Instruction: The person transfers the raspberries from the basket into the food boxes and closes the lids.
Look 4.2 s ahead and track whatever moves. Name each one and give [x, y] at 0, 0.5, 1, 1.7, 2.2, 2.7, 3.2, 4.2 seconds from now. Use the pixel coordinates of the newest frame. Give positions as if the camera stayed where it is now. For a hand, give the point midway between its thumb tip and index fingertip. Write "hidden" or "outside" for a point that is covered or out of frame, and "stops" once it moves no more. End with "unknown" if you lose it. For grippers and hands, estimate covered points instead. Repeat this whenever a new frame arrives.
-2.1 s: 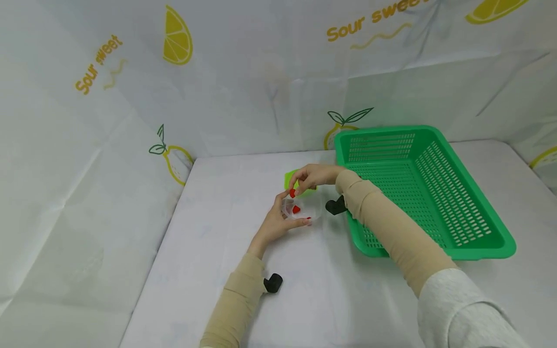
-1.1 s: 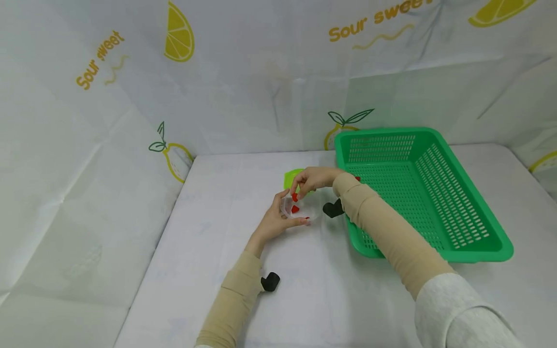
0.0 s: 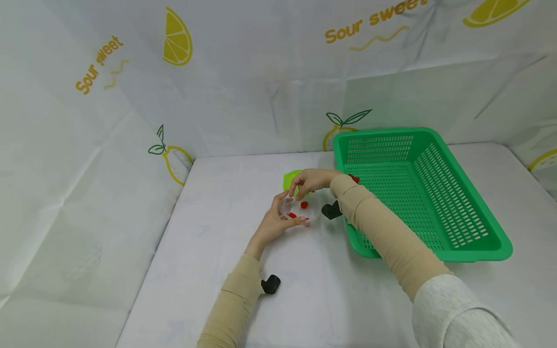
right hand: [300, 198] [300, 198] [299, 197] [300, 194] [305, 186] [326, 174] [348, 173] [369, 185]

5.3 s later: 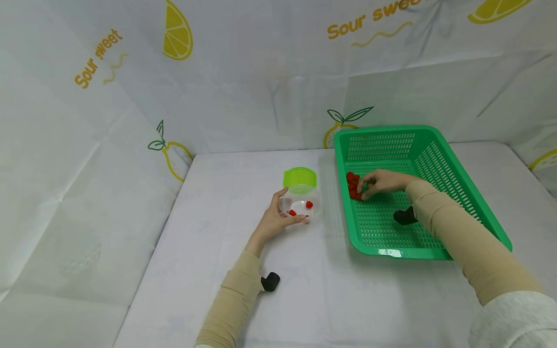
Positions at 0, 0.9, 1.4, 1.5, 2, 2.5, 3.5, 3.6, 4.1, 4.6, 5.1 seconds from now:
red raspberry: [359, 197] [359, 197] [359, 197] [358, 196] [358, 192] [364, 176] [335, 168] [332, 168] [310, 171] [297, 175] [291, 181]
right hand: [368, 196] [369, 200] [367, 200] [367, 199] [366, 193] [371, 181] [346, 171] [341, 171] [319, 173] [306, 177] [300, 183]

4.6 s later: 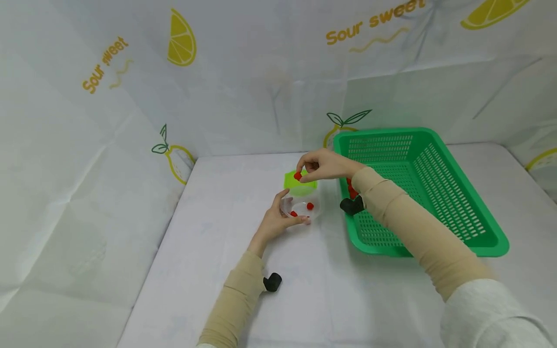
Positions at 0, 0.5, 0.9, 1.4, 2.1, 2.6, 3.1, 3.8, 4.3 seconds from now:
red raspberry: [298, 176] [292, 182] [293, 189] [293, 196] [293, 197] [296, 208] stops
right hand: [306, 178] [301, 184] [302, 190] [302, 198] [302, 198] [302, 198] [303, 199] [306, 192] [325, 180]

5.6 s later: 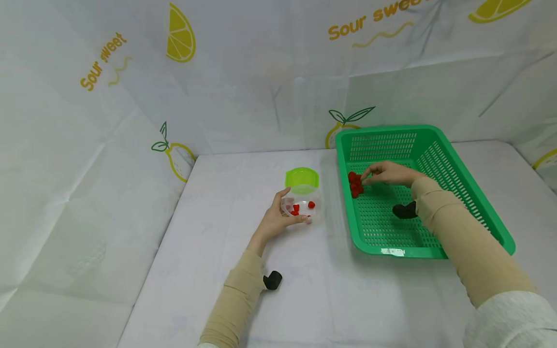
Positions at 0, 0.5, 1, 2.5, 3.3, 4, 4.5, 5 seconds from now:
red raspberry: [360, 190] [360, 190] [362, 191] [365, 179] [355, 163] [334, 160] [313, 161] [303, 166]
right hand: [370, 181] [369, 185] [370, 190] [374, 180] [366, 164] [346, 161] [323, 162] [313, 165]

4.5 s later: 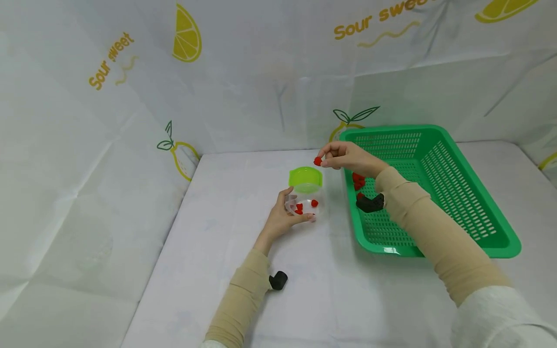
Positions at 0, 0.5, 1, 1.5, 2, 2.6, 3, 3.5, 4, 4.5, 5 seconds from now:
red raspberry: [318, 160] [308, 165] [298, 172] [297, 176] [296, 185] [298, 192] [299, 194] [305, 200] stops
right hand: [328, 161] [317, 164] [307, 172] [305, 177] [304, 185] [306, 192] [307, 193] [308, 193] [307, 194] [306, 192] [306, 184]

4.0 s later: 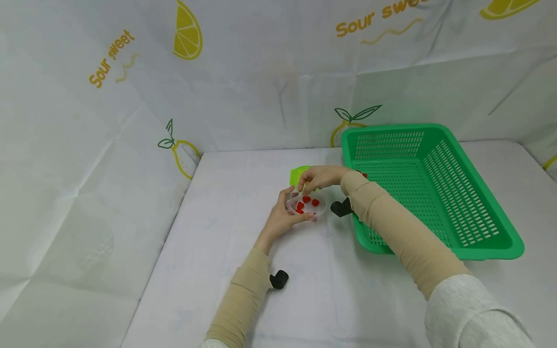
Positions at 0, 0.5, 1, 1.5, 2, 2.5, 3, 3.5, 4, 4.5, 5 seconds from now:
right hand: [308, 193] [307, 191] [307, 183] [325, 173] [349, 169] [366, 168] [366, 177] [366, 186] [368, 192] [368, 194] [369, 197]

